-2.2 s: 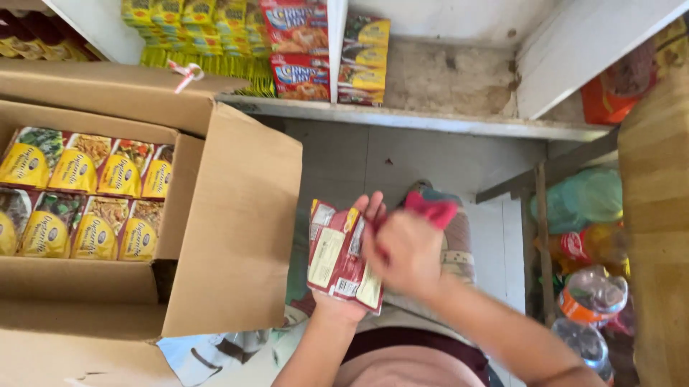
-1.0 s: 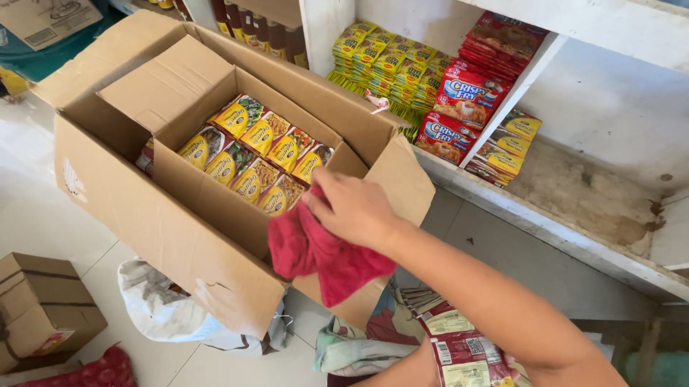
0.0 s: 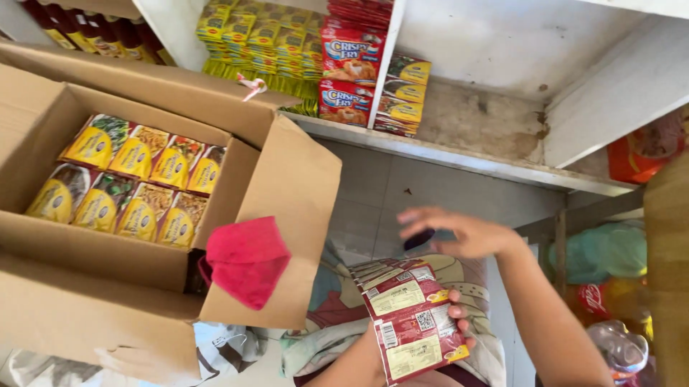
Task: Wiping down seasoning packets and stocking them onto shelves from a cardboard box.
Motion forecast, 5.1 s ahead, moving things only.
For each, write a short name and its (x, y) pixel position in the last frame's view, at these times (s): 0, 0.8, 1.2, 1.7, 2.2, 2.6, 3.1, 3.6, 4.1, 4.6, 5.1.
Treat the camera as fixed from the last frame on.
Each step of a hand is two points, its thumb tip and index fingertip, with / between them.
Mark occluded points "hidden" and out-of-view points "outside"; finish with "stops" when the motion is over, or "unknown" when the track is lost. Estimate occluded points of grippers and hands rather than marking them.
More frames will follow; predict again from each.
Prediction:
strip of yellow oyster sauce sachets: (411, 317) (407, 298) (414, 286) (424, 274) (442, 245) (507, 248) (456, 228) (450, 236) (439, 246) (437, 252) (434, 256)
left hand: (428, 277)/(447, 301) (434, 265)/(456, 260) (351, 232)/(386, 229) (415, 295)/(413, 263) (416, 271)/(422, 236) (449, 290)/(437, 237) (442, 269)/(441, 259) (428, 261)/(430, 252) (417, 264)/(420, 254) (420, 265)/(409, 236) (411, 260)/(417, 251)
right hand: (429, 245)/(401, 232) (433, 294)/(419, 277) (433, 295)/(423, 284) (446, 291)/(438, 276) (462, 248)/(458, 241) (574, 230)/(560, 208) (488, 211)/(493, 202) (486, 215)/(495, 197) (463, 256)/(464, 227) (460, 258)/(465, 236) (452, 260)/(453, 243)

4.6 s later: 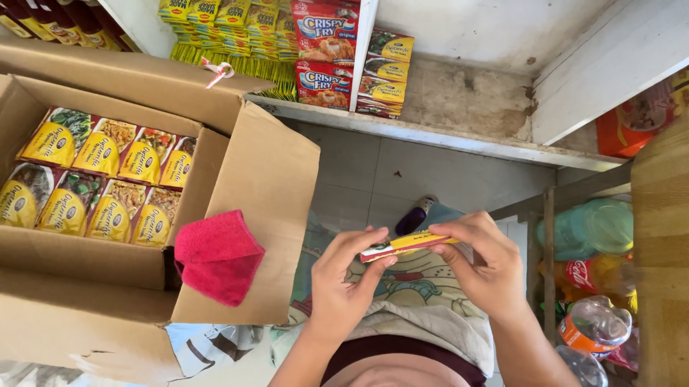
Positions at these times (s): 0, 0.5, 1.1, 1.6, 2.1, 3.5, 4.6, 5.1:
strip of yellow oyster sauce sachets: (407, 244) (404, 248) (412, 256) (393, 246) (388, 219) (424, 217) (435, 266) (449, 250)
left hand: (390, 258)/(377, 229) (381, 253)/(385, 245) (392, 256)/(396, 243) (394, 275)/(388, 207) (379, 236)/(384, 231) (384, 206)/(420, 203) (346, 187)/(354, 164) (388, 217)/(415, 187)
right hand: (432, 249)/(435, 226) (424, 252)/(422, 234) (417, 257)/(415, 245) (425, 249)/(429, 243) (422, 188)/(419, 179) (445, 206)/(445, 147) (541, 282)/(523, 267) (506, 280)/(500, 245)

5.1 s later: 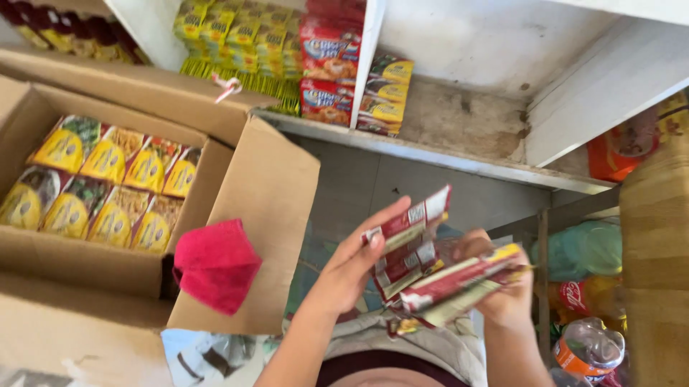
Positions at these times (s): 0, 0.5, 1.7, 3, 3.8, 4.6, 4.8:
strip of yellow oyster sauce sachets: (436, 269) (442, 253) (426, 169) (400, 92) (384, 101) (381, 106) (384, 100)
left hand: (379, 237)/(404, 209) (398, 271)/(375, 215) (385, 161)/(382, 154) (390, 121)/(385, 101) (387, 159)/(367, 140) (382, 163)/(362, 145) (384, 161)/(362, 143)
right hand: (490, 299)/(484, 264) (420, 252)/(434, 235) (423, 186)/(430, 163) (395, 110)/(399, 102) (402, 116)/(390, 122) (402, 122)/(385, 126) (409, 117)/(392, 118)

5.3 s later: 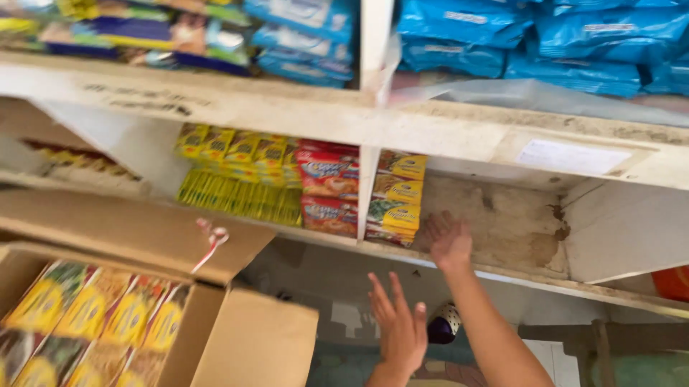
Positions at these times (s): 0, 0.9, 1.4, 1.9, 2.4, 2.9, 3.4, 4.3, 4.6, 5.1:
red cleaning cloth: hidden outside outside (330, 383) outside outside outside outside outside outside
strip of yellow oyster sauce sachets: (102, 306) (102, 306) (102, 306) (93, 328) outside hidden hidden outside outside outside
left hand: (424, 305)/(393, 275) (154, 267)/(152, 263) (205, 296)/(190, 303) (160, 281)/(160, 281) outside outside outside outside outside outside
right hand: (465, 217)/(446, 211) outside outside (472, 350)/(473, 344) (452, 364)/(443, 328) (392, 366)/(370, 322) outside/(316, 381) outside outside outside

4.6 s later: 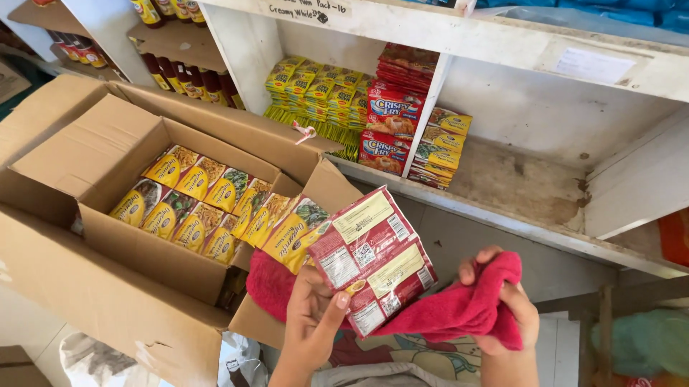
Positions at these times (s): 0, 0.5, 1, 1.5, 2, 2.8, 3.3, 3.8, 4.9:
red cleaning cloth: (447, 310) (446, 311) (445, 313) (438, 314) (502, 291) (476, 316) (387, 307) (455, 348) (392, 316)
strip of yellow oyster sauce sachets: (328, 247) (325, 238) (320, 237) (315, 237) (300, 234) (332, 246) (327, 257) (353, 258) (344, 241)
left hand: (342, 295)/(330, 282) (327, 290)/(320, 276) (315, 287)/(310, 274) (327, 290)/(315, 277) (307, 270)/(296, 260) (299, 267)/(310, 254) (306, 305)/(277, 288) unknown
right hand: (503, 286)/(482, 258) (504, 293)/(479, 266) (498, 295)/(473, 270) (532, 292)/(505, 282) (640, 276)/(617, 267) (432, 282)/(420, 243) (390, 296)/(388, 281) (462, 336)/(450, 325) (404, 316)/(399, 283)

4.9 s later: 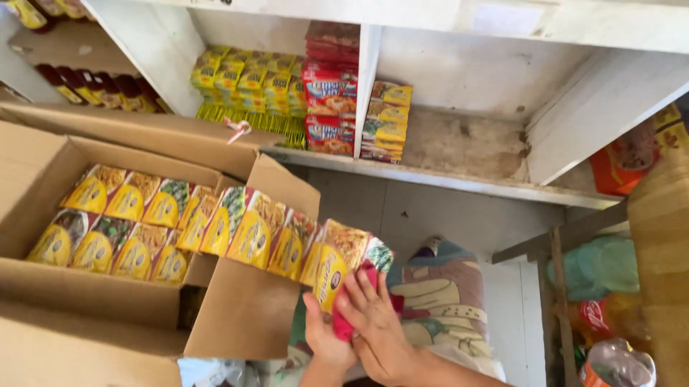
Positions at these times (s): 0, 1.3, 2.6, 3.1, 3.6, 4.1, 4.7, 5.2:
red cleaning cloth: (361, 301) (413, 258) (373, 254) (377, 282) (370, 293) (368, 267) (386, 297) (368, 262)
strip of yellow oyster sauce sachets: (289, 243) (296, 251) (284, 252) (281, 251) (271, 253) (274, 249) (281, 256) (276, 262)
left hand: (312, 306)/(343, 269) (294, 283)/(346, 251) (292, 298)/(329, 254) (307, 307)/(338, 275) (287, 304)/(335, 267) (298, 307)/(336, 265) (289, 293)/(330, 259) (287, 308)/(335, 270)
right hand: (373, 298)/(362, 267) (418, 238)/(410, 238) (355, 316)/(353, 280) (356, 304)/(338, 273) (362, 325)/(343, 298) (348, 302)/(335, 272) (400, 256)/(386, 248) (357, 318)/(336, 295)

